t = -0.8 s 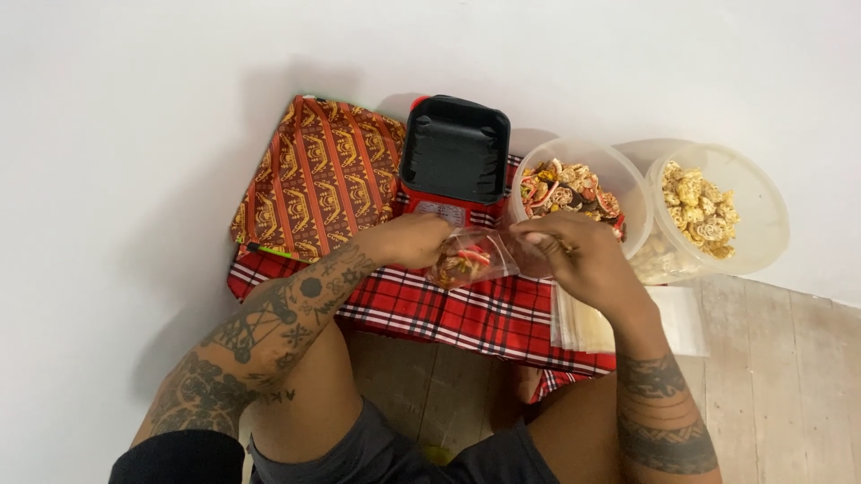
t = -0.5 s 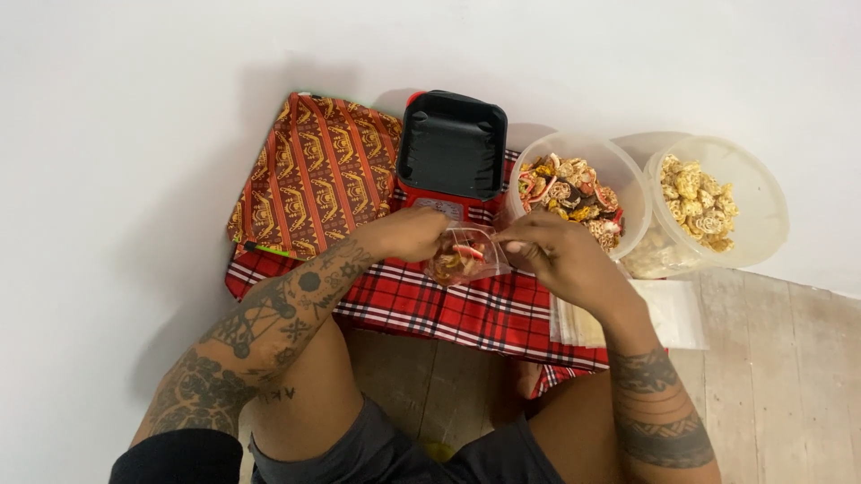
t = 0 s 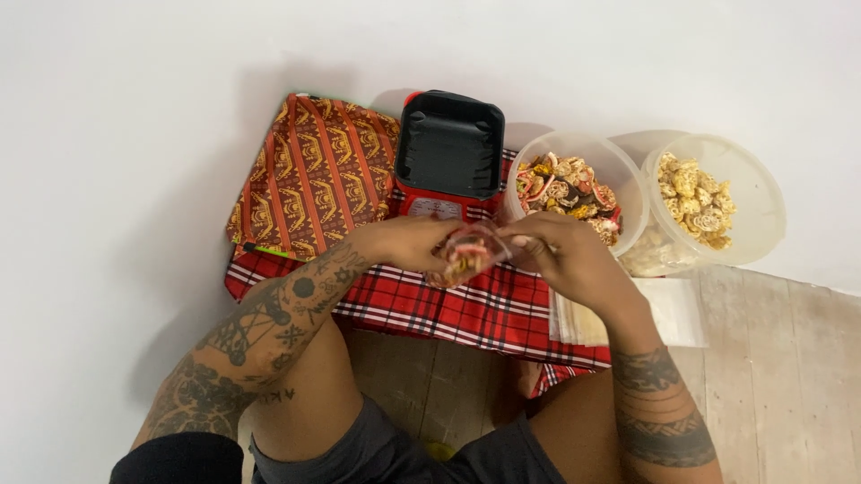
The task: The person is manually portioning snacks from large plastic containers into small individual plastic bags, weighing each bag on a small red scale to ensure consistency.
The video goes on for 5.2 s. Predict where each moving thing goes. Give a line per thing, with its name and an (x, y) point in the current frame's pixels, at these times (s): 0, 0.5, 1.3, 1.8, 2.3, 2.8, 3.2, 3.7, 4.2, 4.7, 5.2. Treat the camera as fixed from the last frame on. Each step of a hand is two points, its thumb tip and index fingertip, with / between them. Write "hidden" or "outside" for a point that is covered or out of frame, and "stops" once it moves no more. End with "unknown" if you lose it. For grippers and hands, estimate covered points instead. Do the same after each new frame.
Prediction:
clear zip bag of snacks: (470, 255) (466, 258) (465, 256) (462, 254) (462, 253) (462, 253) (470, 251) (480, 249) (455, 241) (445, 209) (446, 242)
metal spoon: (497, 234) (503, 230) (500, 234) (497, 228) (495, 229) (500, 227) (507, 235) (566, 203) (575, 183) (577, 182) (586, 184)
left hand: (442, 271)/(461, 234) (448, 289)/(458, 238) (451, 278)/(462, 236) (450, 274)/(460, 229) (447, 273)/(460, 222) (444, 273)/(459, 229) (459, 296)/(476, 255) (482, 262)/(498, 220) (469, 171)/(485, 223) (449, 143)/(468, 192) (460, 176)/(468, 224)
right hand: (520, 237)/(504, 235) (524, 232)/(507, 231) (520, 238)/(505, 234) (516, 236)/(497, 234) (512, 238)/(496, 235) (522, 231)/(506, 229) (523, 240)/(507, 235) (599, 198)/(581, 195) (618, 177)/(593, 173) (595, 172)/(581, 181) (628, 166)/(609, 168)

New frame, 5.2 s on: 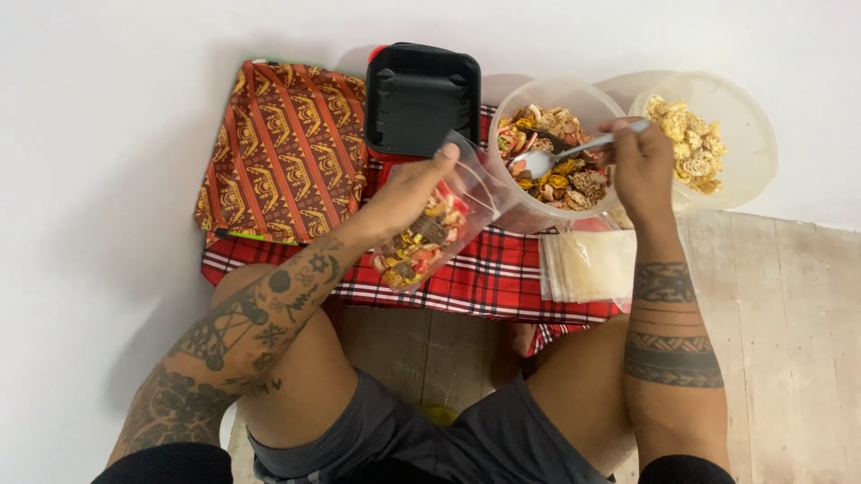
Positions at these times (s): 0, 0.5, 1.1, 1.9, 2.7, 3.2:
clear zip bag of snacks: (436, 221) (448, 231) (443, 237) (428, 227) (425, 227) (424, 220)
metal spoon: (580, 147) (593, 139) (551, 153) (520, 161) (509, 179) (519, 165)
left hand: (446, 148)/(458, 199) (464, 165)/(466, 217) (469, 157)/(472, 205) (465, 143)/(459, 213) (452, 147)/(423, 210) (450, 148)/(427, 214)
right hand: (624, 124)/(604, 127) (647, 115)/(623, 114) (595, 137)/(571, 140) (561, 152)/(541, 151) (541, 175)/(530, 174) (556, 154)/(542, 162)

